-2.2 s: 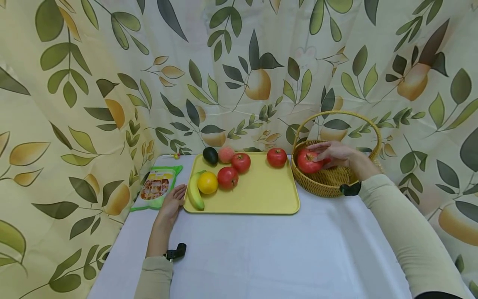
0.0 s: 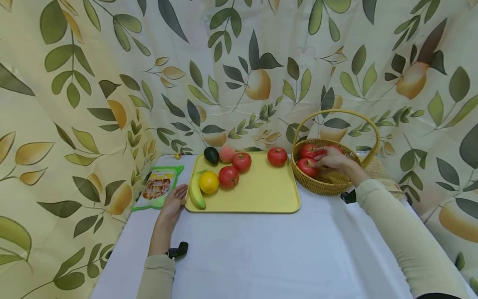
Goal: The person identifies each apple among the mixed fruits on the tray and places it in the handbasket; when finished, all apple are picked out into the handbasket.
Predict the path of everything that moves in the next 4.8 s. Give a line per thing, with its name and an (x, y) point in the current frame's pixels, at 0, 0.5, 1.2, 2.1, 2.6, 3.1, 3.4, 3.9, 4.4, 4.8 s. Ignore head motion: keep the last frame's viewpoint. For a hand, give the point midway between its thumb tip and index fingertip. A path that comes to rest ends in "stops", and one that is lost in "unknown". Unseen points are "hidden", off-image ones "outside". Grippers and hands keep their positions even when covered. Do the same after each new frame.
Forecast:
red apple: (229, 177) (229, 177) (229, 177) (229, 177) (229, 177) (229, 177) (228, 180) (228, 180) (231, 184) (237, 185)
right hand: (322, 158) (316, 147) (290, 148) (256, 158) (243, 167) (238, 170) (237, 172) (236, 176) (240, 176) (246, 175)

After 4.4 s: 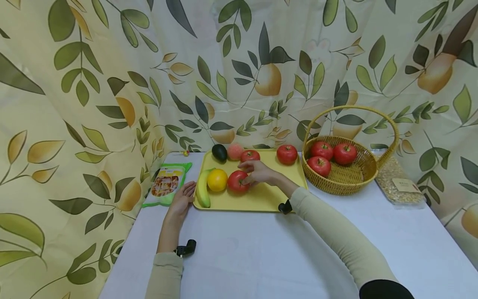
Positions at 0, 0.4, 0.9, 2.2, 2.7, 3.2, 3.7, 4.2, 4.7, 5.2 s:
red apple: (239, 182) (245, 183) (259, 174) (314, 160) (331, 162) (340, 171) (339, 174) (337, 174) (332, 174) (332, 174)
right hand: (249, 174) (255, 174) (271, 163) (325, 149) (341, 152) (349, 160) (348, 165) (345, 166) stops

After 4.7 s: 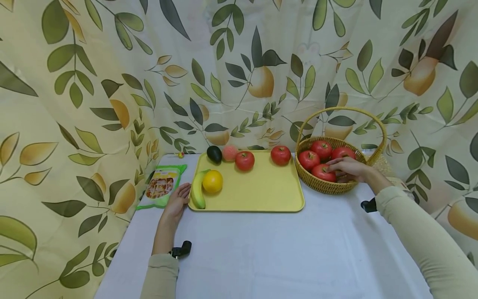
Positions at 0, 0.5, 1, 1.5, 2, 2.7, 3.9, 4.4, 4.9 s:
right hand: (334, 166) (334, 166) (336, 164) (338, 156) (332, 150) (312, 148) (283, 147) (274, 148) (267, 150)

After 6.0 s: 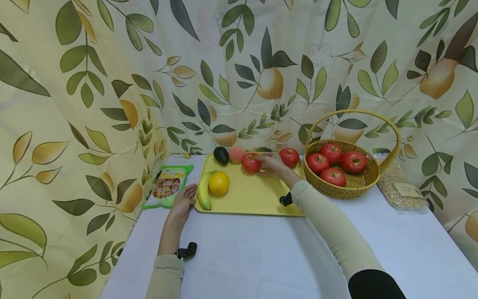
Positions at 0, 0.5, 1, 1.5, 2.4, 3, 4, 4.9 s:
red apple: (252, 163) (252, 163) (253, 164) (257, 162) (264, 162) (272, 159) (291, 155) (314, 156)
right hand: (266, 156) (263, 156) (266, 157) (269, 155) (277, 154) (284, 151) (306, 146) (327, 147)

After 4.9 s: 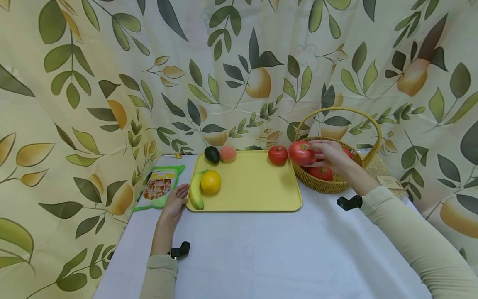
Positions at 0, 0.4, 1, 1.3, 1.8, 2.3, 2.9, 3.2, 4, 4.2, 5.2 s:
red apple: (302, 153) (308, 154) (329, 159) (337, 162) (343, 164) (343, 165) (344, 168) stops
right hand: (314, 144) (322, 145) (342, 149) (349, 152) (354, 155) (355, 155) (350, 158) (349, 161) (347, 151) (346, 149) (320, 147)

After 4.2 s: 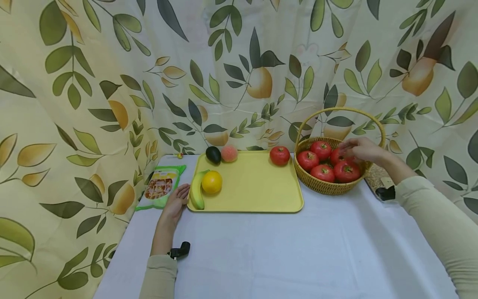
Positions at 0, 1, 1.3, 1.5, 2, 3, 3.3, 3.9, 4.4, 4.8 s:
red apple: (279, 155) (279, 155) (279, 155) (279, 155) (279, 155) (271, 156) (269, 157) (267, 158) stops
right hand: (349, 150) (322, 148) (313, 148) (307, 147) (293, 144) (282, 145) (281, 147) (278, 152) stops

